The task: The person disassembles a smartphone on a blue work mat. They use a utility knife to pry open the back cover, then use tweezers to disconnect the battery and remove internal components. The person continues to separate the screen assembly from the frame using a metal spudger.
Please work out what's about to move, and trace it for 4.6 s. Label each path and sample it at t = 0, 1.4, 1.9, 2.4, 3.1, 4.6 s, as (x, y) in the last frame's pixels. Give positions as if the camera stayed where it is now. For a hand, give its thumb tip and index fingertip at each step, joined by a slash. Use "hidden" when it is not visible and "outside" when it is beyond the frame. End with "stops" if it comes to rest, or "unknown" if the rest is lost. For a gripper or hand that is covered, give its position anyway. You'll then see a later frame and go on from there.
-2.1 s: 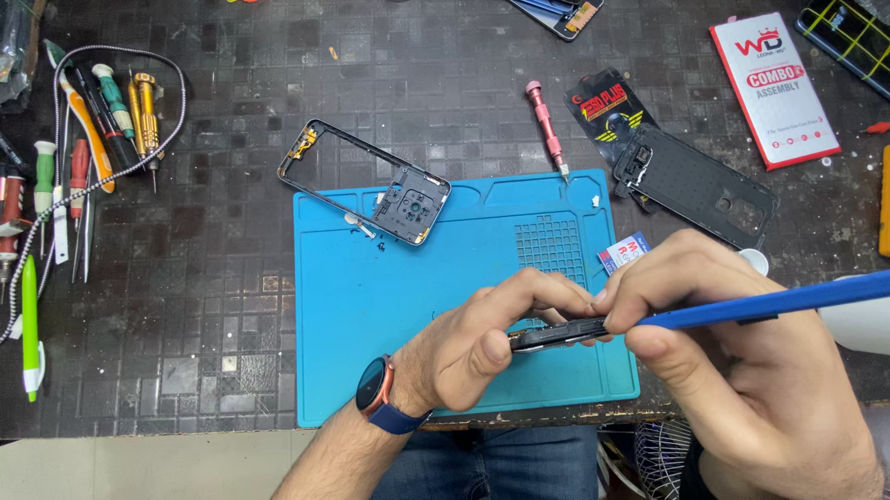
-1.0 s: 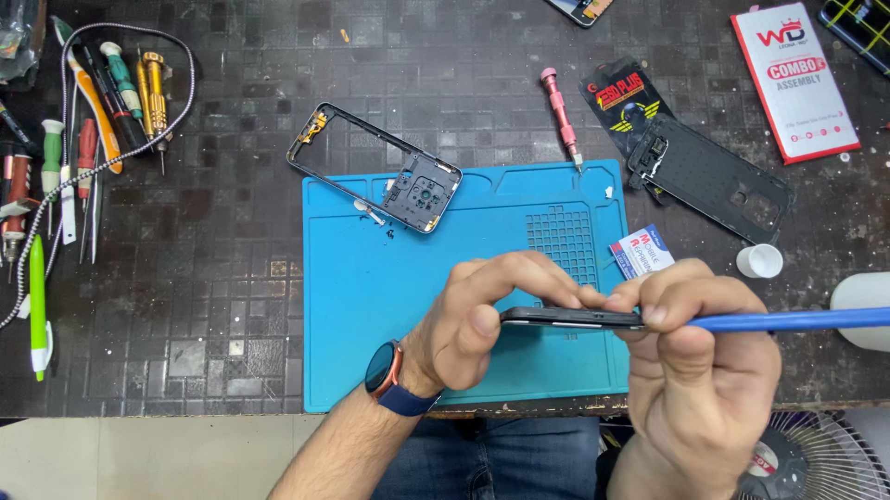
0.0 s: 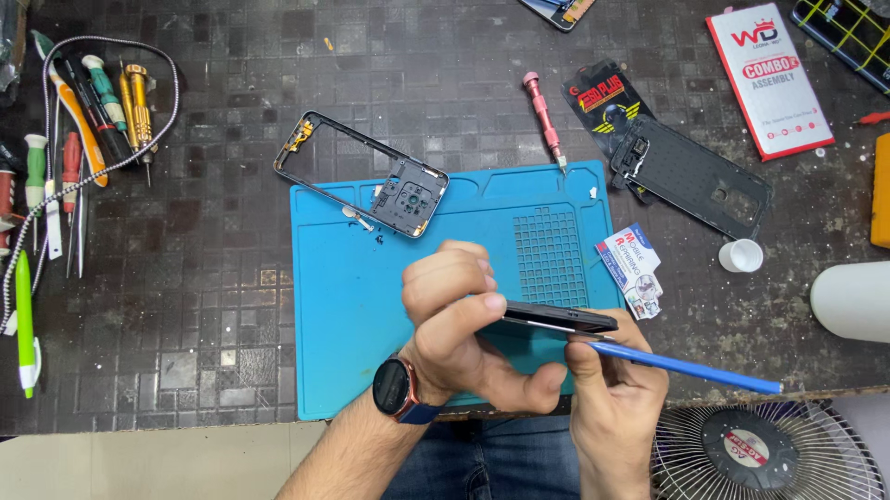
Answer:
opened smartphone with exposed battery: (545, 318) (454, 308) (448, 303) (465, 304) (484, 366) (514, 361)
blue utility knife: (677, 365) (617, 359) (639, 346) (669, 348) (669, 349) (641, 339)
left hand: (570, 377)/(493, 301) (517, 313)/(408, 291) (489, 304)/(408, 281) (524, 322)/(453, 294) (546, 385)/(493, 386) (540, 383)/(414, 374)
right hand: (574, 346)/(578, 332) (521, 347)/(525, 336) (540, 348)/(543, 339) (596, 343)/(582, 337) (598, 348)/(581, 342) (519, 376)/(561, 358)

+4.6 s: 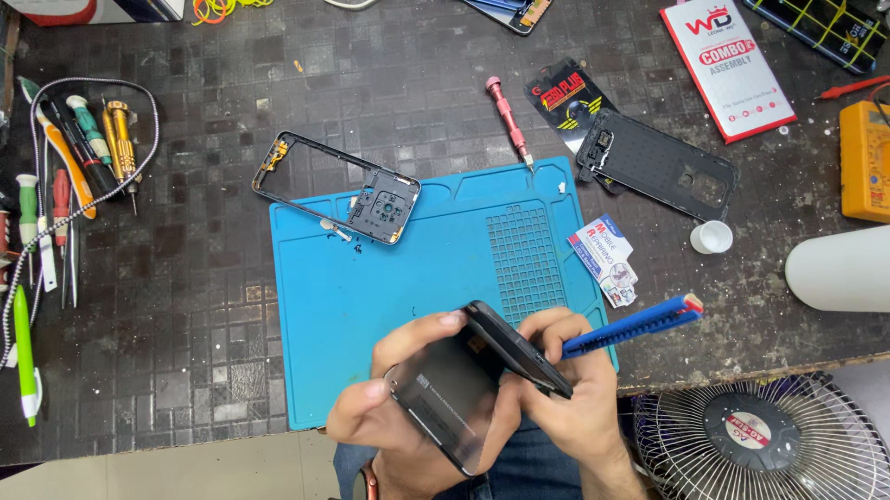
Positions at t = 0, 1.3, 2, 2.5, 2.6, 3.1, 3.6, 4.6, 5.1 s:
opened smartphone with exposed battery: (501, 358) (520, 311) (379, 355) (429, 281) (436, 282) (471, 263) (482, 268) (493, 271) (496, 271)
blue utility knife: (626, 328) (657, 372) (690, 442) (697, 405) (700, 407) (656, 288) (673, 265) stops
left hand: (523, 377)/(394, 375) (503, 394)/(411, 372) (336, 362)/(423, 293) (365, 238)/(459, 234) (364, 228)/(479, 216) (410, 198)/(503, 182) (435, 195)/(527, 205) (447, 196)/(536, 207) (453, 196)/(537, 209)
right hand: (511, 374)/(550, 353) (526, 357)/(563, 370) (590, 382)/(600, 389) (580, 359)/(599, 355) (582, 360)/(600, 354) (614, 328)/(650, 312) (647, 295)/(734, 275) (534, 277)/(515, 247) (552, 280)/(530, 248)

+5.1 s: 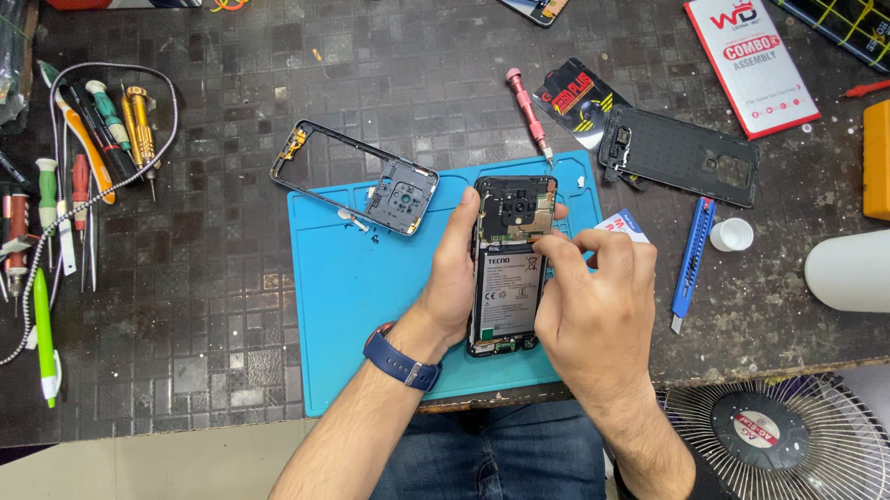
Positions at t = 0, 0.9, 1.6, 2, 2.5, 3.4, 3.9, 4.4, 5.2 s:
opened smartphone with exposed battery: (510, 265) (507, 268) (506, 264) (504, 263) (502, 261) (496, 263) (511, 262) (532, 264) (558, 258)
metal tweezers: (88, 247) (88, 247) (88, 247) (88, 247) (88, 247) (88, 247) (88, 247) (88, 247) (105, 241)
left hand: (469, 189)/(553, 203) (467, 190)/(554, 206) (459, 185)/(543, 188) (457, 186)/(544, 194) (452, 183)/(545, 198) (452, 184)/(545, 205) (474, 192)/(557, 205) (500, 195)/(568, 202) (523, 187)/(593, 196)
right hand: (566, 275)/(545, 242) (559, 277)/(533, 245) (539, 336)/(547, 291) (536, 331)/(547, 307) (535, 339)/(539, 328) (524, 343)/(537, 339) (662, 190)/(678, 177) (568, 268)/(583, 253) (122, 282)/(98, 260)

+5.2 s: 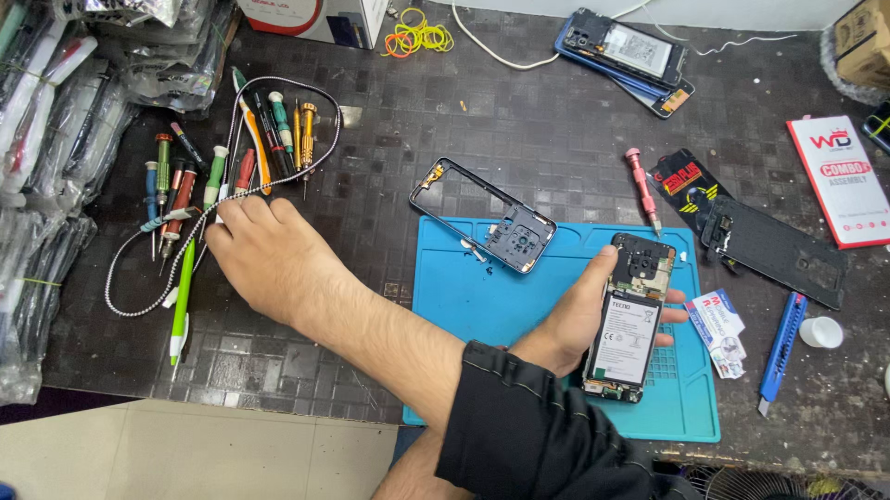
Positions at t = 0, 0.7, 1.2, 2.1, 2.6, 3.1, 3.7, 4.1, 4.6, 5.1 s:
opened smartphone with exposed battery: (629, 318) (634, 323) (632, 322) (633, 321) (613, 319) (544, 291) (595, 449) (605, 376) (627, 370) (630, 368)
metal tweezers: (251, 223) (257, 220) (254, 232) (252, 231) (252, 227) (295, 232) stops
lime green pen: (181, 308) (181, 308) (181, 308) (181, 308) (181, 308) (181, 308) (181, 308) (181, 308) (181, 308) (208, 328)
left hand: (608, 246)/(670, 267) (614, 253)/(675, 273) (611, 251)/(673, 269) (610, 249)/(674, 268) (587, 250)/(654, 267) (488, 228)/(570, 232) (557, 378)/(621, 394) (516, 392)/(460, 332) (291, 248)/(209, 221) (316, 232)/(277, 205)
right hand: (244, 260)/(231, 237) (272, 305)/(261, 278) (272, 309)/(250, 253) (273, 308)/(249, 246) (260, 304)/(238, 253) (464, 480)/(478, 474) (592, 481)/(600, 430) (617, 395)/(615, 358) (637, 386)/(641, 353) (640, 384)/(647, 350)

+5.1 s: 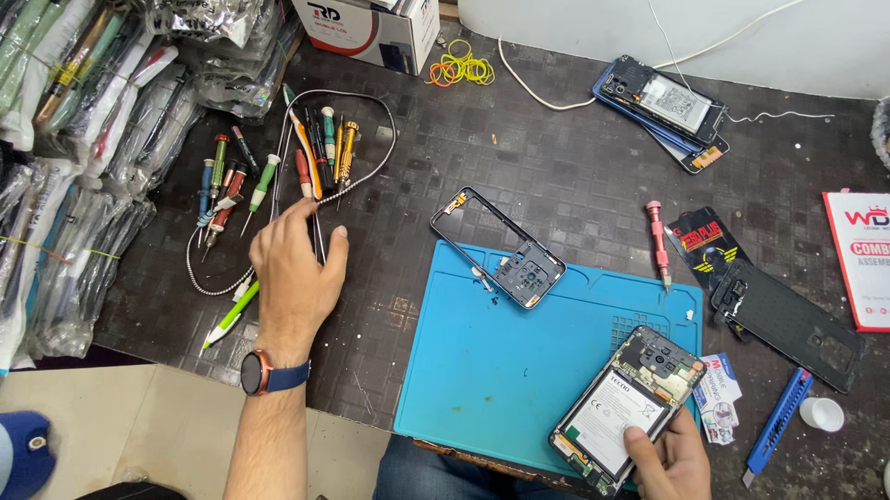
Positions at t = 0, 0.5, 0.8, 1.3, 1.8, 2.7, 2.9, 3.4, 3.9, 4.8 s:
opened smartphone with exposed battery: (627, 410) (630, 415) (632, 414) (626, 410) (615, 401) (556, 380) stops
flat metal spudger: hidden hidden hidden hidden (258, 149) (605, 443) (611, 466) (554, 424) (540, 427) (531, 423)
lime green pen: (232, 314) (247, 290) (229, 267) hidden hidden (223, 285) stops
left hand: (342, 235)/(309, 205) (263, 284)/(218, 260) (247, 262)/(211, 245) (267, 191)/(256, 194) (236, 190)/(229, 197) (551, 481)/(544, 475) outside (498, 395)/(497, 357) (499, 394)/(497, 354) (507, 400)/(501, 356)
right hand: (636, 427)/(649, 393) (639, 433)/(654, 397) (641, 431)/(655, 395) (638, 429)/(644, 399) (621, 417)/(628, 398) (585, 499)/(595, 450) (602, 489)/(587, 477) (562, 441)/(569, 429) (531, 437)/(543, 425) (521, 432)/(533, 413)

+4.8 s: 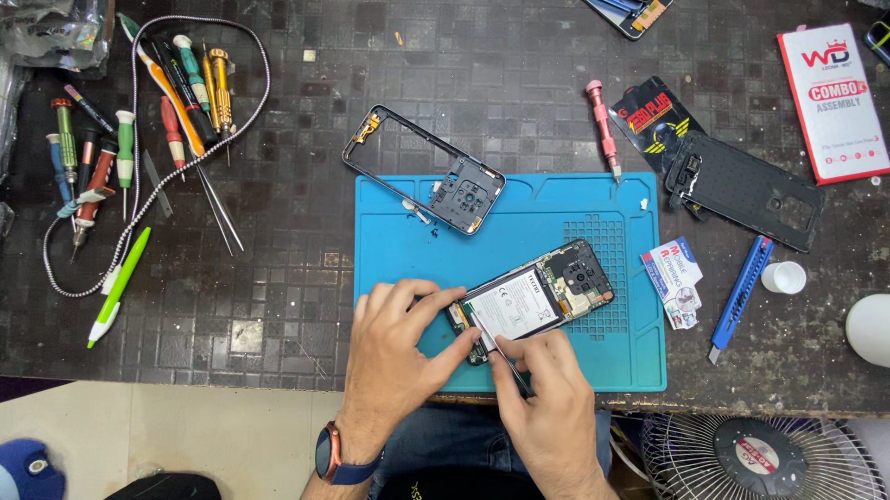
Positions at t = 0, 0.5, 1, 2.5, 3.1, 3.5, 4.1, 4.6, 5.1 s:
flat metal spudger: (501, 353) (488, 344) (489, 343) (513, 343) (514, 341) (509, 343) (513, 340) stops
left hand: (474, 334)/(460, 293) (471, 336)/(457, 292) (471, 336)/(457, 292) (504, 370)/(467, 288) stops
right hand: (495, 361)/(504, 341) (502, 371)/(496, 338) (502, 371)/(502, 340) (522, 372)/(535, 350) (524, 365)/(533, 354) (522, 366)/(529, 345) (521, 363)/(528, 338) (524, 365)/(530, 349) (533, 367)/(532, 357)

